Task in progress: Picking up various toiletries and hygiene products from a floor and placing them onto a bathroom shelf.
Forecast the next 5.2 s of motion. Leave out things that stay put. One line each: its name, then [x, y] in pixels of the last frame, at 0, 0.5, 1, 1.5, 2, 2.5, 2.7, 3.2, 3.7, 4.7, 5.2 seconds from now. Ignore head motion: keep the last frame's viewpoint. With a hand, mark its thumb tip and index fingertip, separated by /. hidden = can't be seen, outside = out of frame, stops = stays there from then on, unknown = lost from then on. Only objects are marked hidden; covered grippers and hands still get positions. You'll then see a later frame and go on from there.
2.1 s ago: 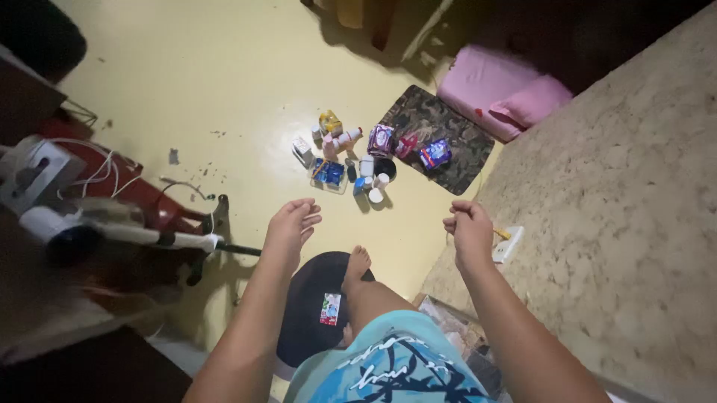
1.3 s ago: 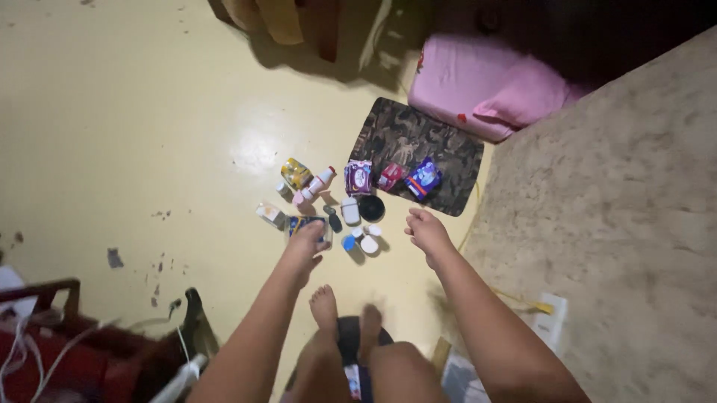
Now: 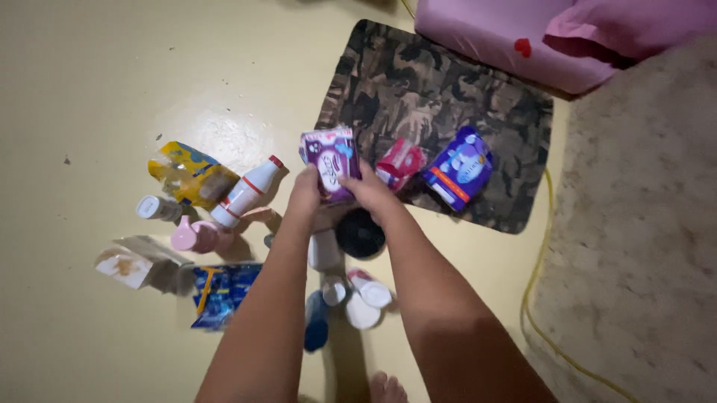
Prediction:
purple Sisters sanitary pad pack: [333, 165] [355, 222] outside outside outside outside outside hidden hidden hidden hidden
purple Sisters sanitary pad pack with crinkled edges: hidden [322, 257] outside outside outside hidden hidden hidden hidden hidden hidden
left hand: [310, 164]/[328, 173] [319, 263]/[309, 251] outside unknown
right hand: [338, 178]/[344, 160] [387, 272]/[377, 244] outside outside unknown

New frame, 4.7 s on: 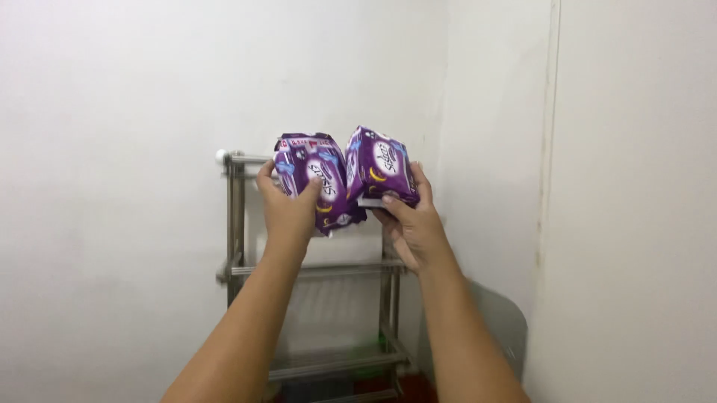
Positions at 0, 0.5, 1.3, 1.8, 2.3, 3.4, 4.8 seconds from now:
purple Sisters sanitary pad pack: [381, 167] [386, 134] [375, 141] [374, 158] [371, 156] [371, 156] hidden
purple Sisters sanitary pad pack with crinkled edges: [317, 181] [322, 143] [320, 123] [322, 126] [355, 108] [385, 132] hidden
left hand: [317, 182]/[275, 161] [315, 144]/[283, 124] [311, 123]/[281, 96] [310, 123]/[290, 100] [342, 96]/[339, 104] [372, 137]/[364, 125] outside
right hand: [387, 197]/[411, 164] [396, 142]/[411, 122] [373, 138]/[383, 129] [386, 146]/[389, 145] [350, 153]/[357, 101] [393, 140]/[406, 103] outside/[260, 402]

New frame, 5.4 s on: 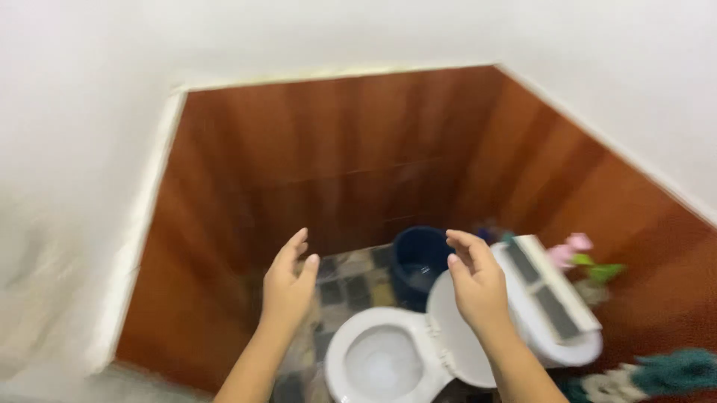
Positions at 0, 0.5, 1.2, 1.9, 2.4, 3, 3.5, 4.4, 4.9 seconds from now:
small pink liner pack: hidden hidden hidden [170, 298] [170, 298] [170, 298] [170, 298] [170, 298] [29, 186]
blue-violet pad pack with orange stripe: hidden hidden hidden [208, 279] [208, 279] [208, 279] [208, 279] [208, 279] [87, 183]
left hand: [314, 259]/[303, 232] outside/[36, 370] unknown
right hand: [450, 260]/[449, 236] [171, 333]/[157, 312] outside outside outside outside [19, 258]/[13, 255] [106, 202]/[111, 206] [104, 182]/[102, 189]

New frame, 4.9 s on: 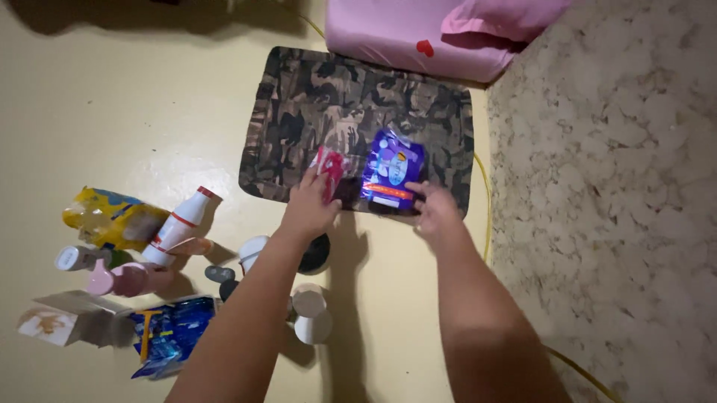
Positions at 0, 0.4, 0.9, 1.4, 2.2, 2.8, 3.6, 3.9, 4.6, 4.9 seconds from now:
small pink liner pack: [328, 170] [308, 186] [411, 360] outside hidden hidden hidden hidden hidden hidden
blue-violet pad pack with orange stripe: [393, 172] [378, 156] [511, 332] outside hidden hidden hidden hidden hidden hidden
left hand: [338, 204]/[325, 173] [306, 182]/[290, 164] [401, 347]/[410, 314] outside unknown
right hand: [425, 186]/[410, 185] [435, 158]/[415, 171] [601, 375]/[564, 369] outside unknown

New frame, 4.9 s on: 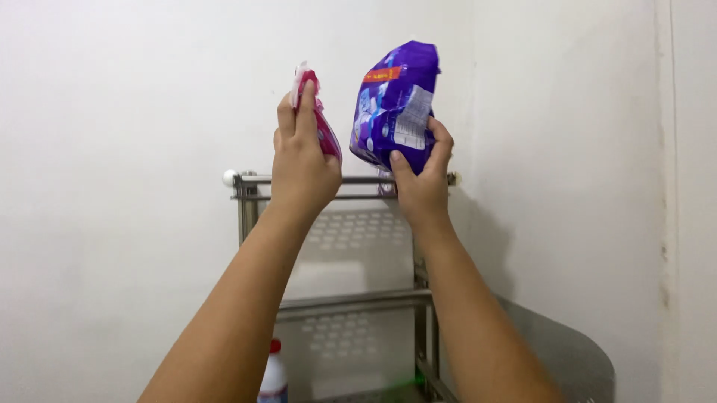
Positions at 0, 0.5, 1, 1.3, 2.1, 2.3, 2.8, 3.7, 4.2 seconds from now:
small pink liner pack: [316, 115] [324, 113] [335, 134] [342, 137] [337, 144] [338, 149] hidden hidden hidden
blue-violet pad pack with orange stripe: [395, 109] [370, 107] [369, 129] [385, 135] [380, 152] [380, 152] hidden hidden hidden
left hand: [322, 154]/[308, 81] [332, 130]/[313, 78] [343, 145]/[298, 69] [350, 158]/[301, 115] [347, 154]/[316, 149] [348, 182]/[318, 148] outside unknown
right hand: [395, 154]/[430, 121] [368, 139]/[394, 111] [381, 146]/[403, 112] [371, 162]/[376, 147] [374, 188]/[390, 160] [380, 212]/[400, 183] [358, 389]/[374, 344] unknown

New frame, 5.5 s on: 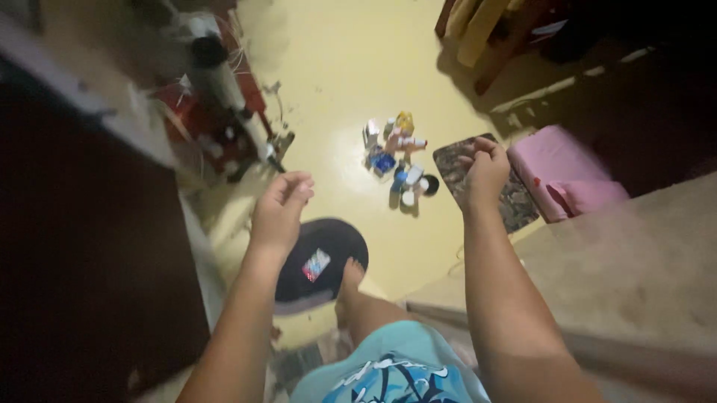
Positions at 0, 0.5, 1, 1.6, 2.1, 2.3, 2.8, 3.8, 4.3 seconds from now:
yellow and blue plastic pack: [404, 122] [404, 122] [404, 122] [404, 122] [404, 122] [404, 122] outside outside outside
white bottle with red cap: [411, 143] [411, 143] [411, 143] [411, 143] [411, 143] [411, 143] [452, 43] [455, 46] [449, 70]
left hand: [306, 188]/[309, 179] [315, 164]/[319, 160] [338, 137]/[342, 134] [326, 98]/[329, 96] [362, 85]/[360, 81] [383, 59]/[380, 48] [426, 38]/[446, 18] outside [363, 24]/[361, 15]
right hand: [478, 152]/[475, 138] [451, 158]/[441, 152] [432, 161]/[424, 157] [436, 126]/[431, 122] [420, 104]/[418, 103] [426, 94]/[426, 91] [449, 68]/[460, 61] [463, 52]/[468, 38] [395, 54]/[391, 52]

